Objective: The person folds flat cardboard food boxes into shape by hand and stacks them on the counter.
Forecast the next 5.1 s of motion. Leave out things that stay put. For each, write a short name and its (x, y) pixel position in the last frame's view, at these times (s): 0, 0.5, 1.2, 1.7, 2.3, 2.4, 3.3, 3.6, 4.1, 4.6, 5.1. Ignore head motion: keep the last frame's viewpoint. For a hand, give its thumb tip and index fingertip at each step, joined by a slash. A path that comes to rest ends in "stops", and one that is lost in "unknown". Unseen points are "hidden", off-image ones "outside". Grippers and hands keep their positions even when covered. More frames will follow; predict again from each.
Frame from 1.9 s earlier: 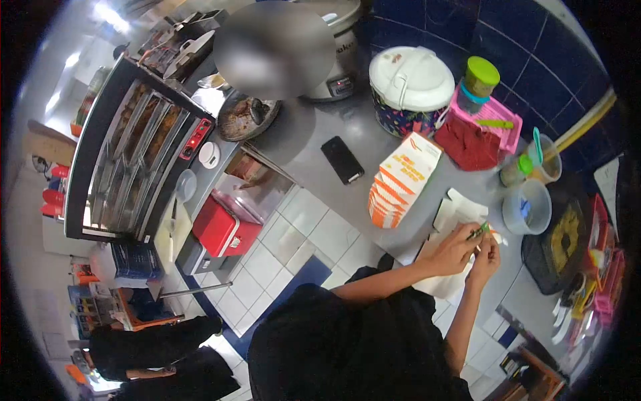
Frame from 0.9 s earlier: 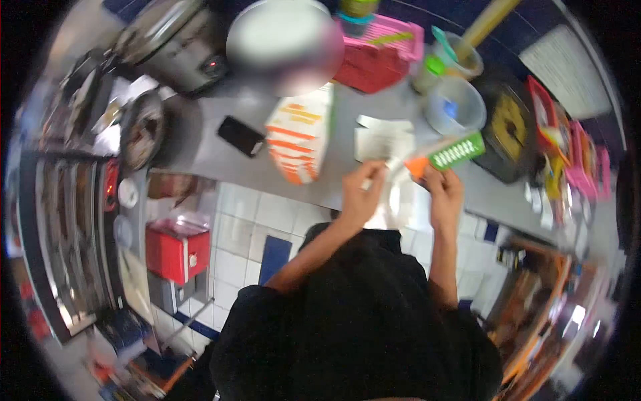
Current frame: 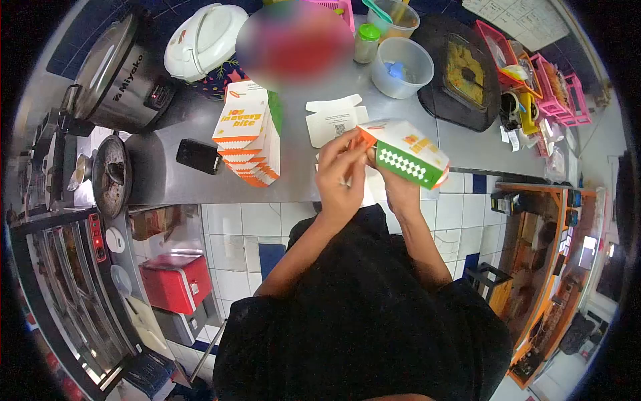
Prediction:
white, orange and green cardboard food box: (406, 152) (388, 156) (391, 184) (399, 164) (342, 167) (327, 141) (328, 127) (326, 132) (320, 135) stops
left hand: (364, 157)/(365, 144) (339, 154)/(326, 147) (343, 159)/(344, 153) (346, 160)/(348, 155) (334, 157)/(327, 145) (324, 153)/(318, 140) (348, 160)/(350, 161) (351, 161)/(356, 159) (356, 163)/(359, 159) (348, 147)/(353, 149) (352, 145)/(352, 145)
right hand: (370, 157)/(375, 142) (386, 174)/(370, 151) (368, 191)/(372, 166) (354, 163)/(355, 151) (383, 156)/(394, 141) (386, 149)/(393, 142) (364, 160)/(364, 161) (361, 160)/(363, 160) (360, 159)/(359, 164) (361, 145)/(365, 139) (365, 142)/(365, 141)

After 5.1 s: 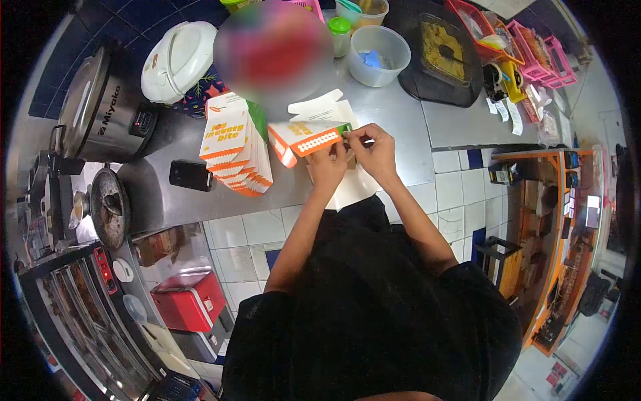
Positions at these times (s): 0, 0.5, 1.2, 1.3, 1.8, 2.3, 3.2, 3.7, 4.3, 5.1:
white, orange and green cardboard food box: (309, 138) (306, 135) (335, 150) (328, 146) (312, 148) (307, 145) (322, 153) (291, 123) (246, 90) (226, 152)
left hand: (338, 141)/(338, 141) (346, 146)/(345, 142) (315, 139)/(319, 135) (301, 131)/(305, 128) (312, 133)/(311, 124) (322, 137)/(317, 125) (313, 149)/(307, 145) (267, 141)/(264, 122) (234, 126)/(220, 117) (219, 176)/(216, 179)
right hand: (351, 136)/(350, 135) (349, 137)/(350, 138) (344, 133)/(338, 122) (340, 135)/(335, 125) (337, 131)/(335, 126) (331, 133)/(330, 131) (329, 124)/(325, 127) (333, 113)/(341, 78) (256, 85)/(271, 41) (221, 140)/(208, 123)

